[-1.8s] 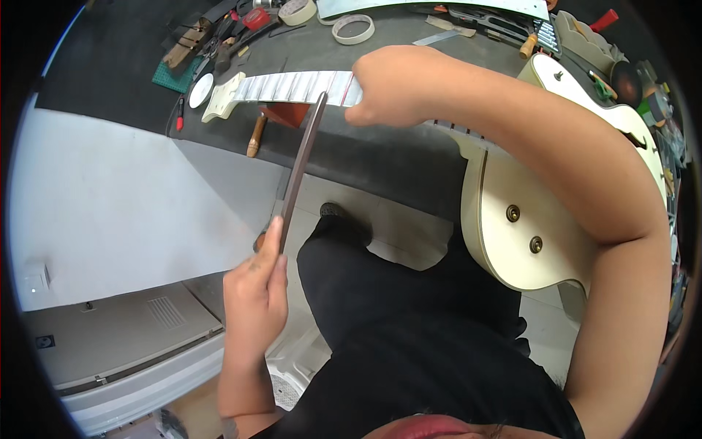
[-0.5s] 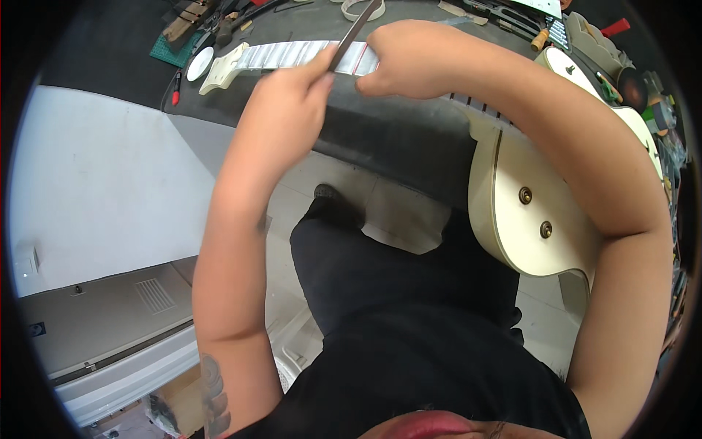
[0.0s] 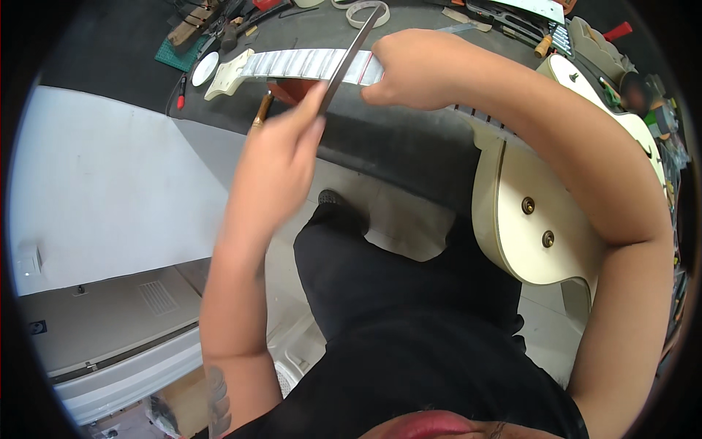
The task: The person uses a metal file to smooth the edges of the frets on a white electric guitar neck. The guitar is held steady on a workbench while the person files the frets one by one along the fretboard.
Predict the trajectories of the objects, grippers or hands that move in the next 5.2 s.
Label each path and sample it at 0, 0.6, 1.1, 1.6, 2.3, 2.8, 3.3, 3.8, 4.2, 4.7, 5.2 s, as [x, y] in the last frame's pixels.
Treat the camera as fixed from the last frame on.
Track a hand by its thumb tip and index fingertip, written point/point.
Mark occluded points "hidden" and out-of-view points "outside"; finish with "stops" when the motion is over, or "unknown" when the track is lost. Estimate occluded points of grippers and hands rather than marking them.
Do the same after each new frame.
long metal file: [342, 68] [350, 54] [339, 71] [339, 79] [352, 58] [353, 52] [348, 57] [338, 69] [313, 148] stops
left hand: [312, 121]/[326, 79] [329, 95]/[334, 71] [315, 116]/[325, 81] [314, 144]/[317, 103] [325, 106]/[335, 71] [325, 96]/[336, 61] [324, 97]/[335, 61] [312, 117]/[320, 81] [282, 227]/[288, 180] [288, 229]/[291, 186] [285, 240]/[289, 198]

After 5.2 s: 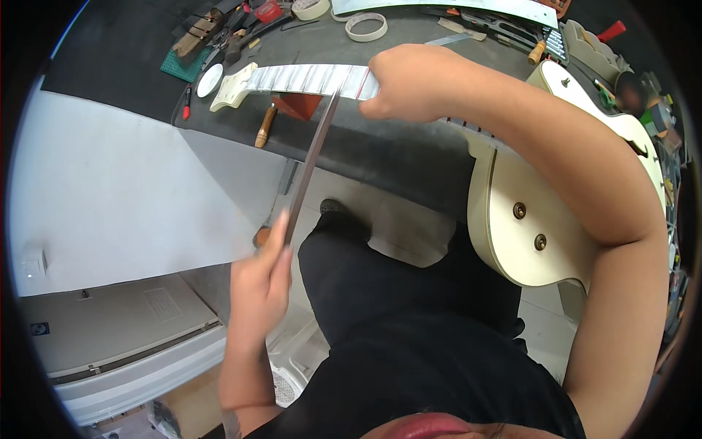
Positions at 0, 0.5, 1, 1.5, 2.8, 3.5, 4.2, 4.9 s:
long metal file: [309, 167] [306, 170] [320, 146] [315, 159] [334, 92] [338, 89] [307, 174] [323, 109]
left hand: [284, 253]/[286, 213] [282, 250]/[285, 211] [284, 226]/[291, 186] [291, 228]/[293, 184] [317, 138]/[321, 104] [323, 138]/[325, 101] [289, 241]/[287, 196] [302, 160]/[309, 120]

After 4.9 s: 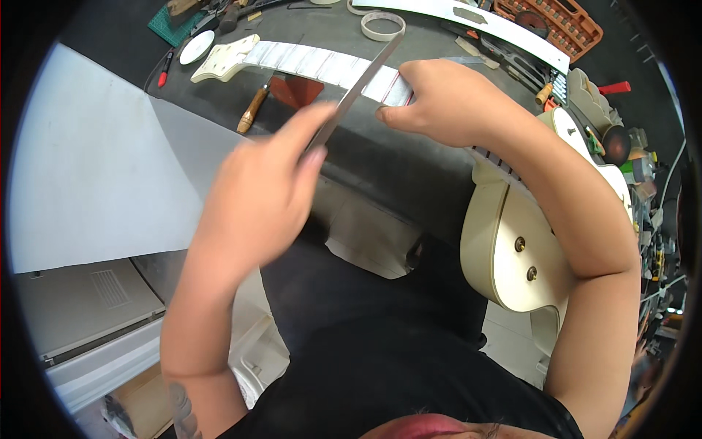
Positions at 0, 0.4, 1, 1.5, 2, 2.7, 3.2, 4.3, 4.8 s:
long metal file: [346, 104] [312, 166] [325, 151] [315, 169] [307, 191] [376, 67] [361, 78] [371, 62] [368, 66]
left hand: [309, 155]/[326, 111] [273, 246]/[283, 195] [291, 224]/[300, 171] [284, 238]/[295, 186] [277, 267]/[280, 220] [357, 98]/[364, 68] [336, 116]/[351, 73] [338, 108]/[346, 72] [341, 107]/[352, 70]

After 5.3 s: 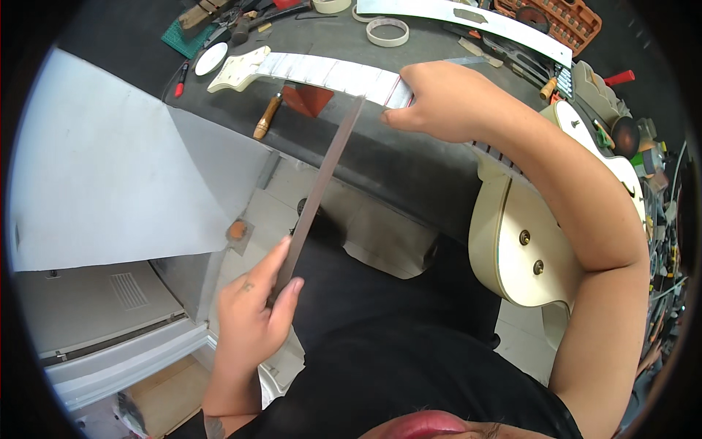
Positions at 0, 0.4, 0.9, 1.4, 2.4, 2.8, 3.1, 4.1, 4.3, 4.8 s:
long metal file: [318, 191] [335, 143] [331, 160] [328, 173] [351, 118] [332, 277] [376, 234] [396, 233] [375, 229] [293, 262]
left hand: [295, 284]/[285, 237] [302, 218]/[311, 169] [296, 234]/[305, 189] [298, 248]/[305, 203] [319, 178]/[330, 135] [316, 315]/[318, 292] [361, 251]/[369, 243] [385, 243]/[387, 239] [363, 250]/[365, 235] [271, 343]/[268, 306]
right hand: [392, 117]/[420, 103] [395, 117]/[423, 107] [397, 118]/[421, 110] [398, 119]/[423, 113] [397, 117]/[422, 108] [396, 119]/[422, 104] [400, 125]/[433, 109] [395, 126]/[428, 100] [433, 108]/[456, 63] [503, 116]/[507, 97]

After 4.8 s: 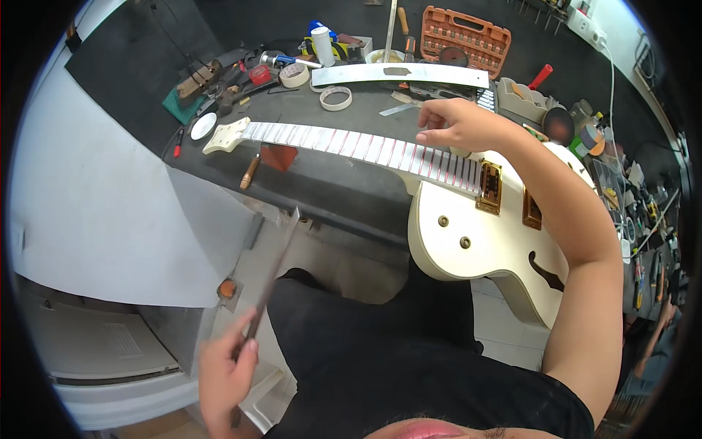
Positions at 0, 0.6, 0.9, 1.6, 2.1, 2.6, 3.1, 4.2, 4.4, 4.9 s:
long metal file: [272, 274] [312, 181] [327, 140] [299, 197] [296, 200] [298, 193] [301, 190] [299, 207] [320, 145] [319, 153]
left hand: [256, 344]/[253, 311] [287, 248]/[294, 211] [299, 193]/[307, 163] [279, 260]/[287, 222] [276, 262]/[281, 225] [279, 252]/[283, 217] [279, 247]/[285, 215] [279, 263]/[280, 228] [296, 195]/[300, 164] [293, 203]/[298, 173]
right hand: [418, 141]/[426, 128] [417, 193]/[411, 167] [415, 190]/[414, 167] [412, 188]/[415, 168] stops

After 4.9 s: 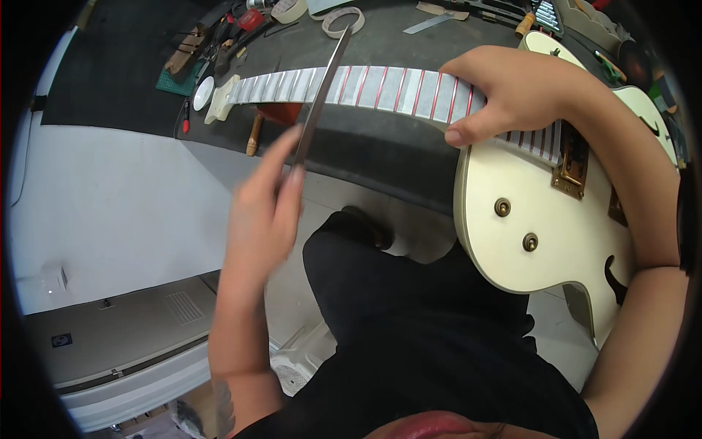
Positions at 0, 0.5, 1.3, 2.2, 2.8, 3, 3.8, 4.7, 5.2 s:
long metal file: [318, 103] [310, 131] [314, 124] [325, 72] [324, 77] [304, 177] [325, 75] [306, 161] [303, 173]
left hand: [296, 178]/[297, 135] [291, 204]/[291, 160] [296, 201]/[296, 156] [303, 139]/[302, 100] [305, 138]/[305, 98] [289, 249]/[286, 203] [300, 137]/[303, 97] [290, 234]/[287, 191] [287, 246]/[284, 204]

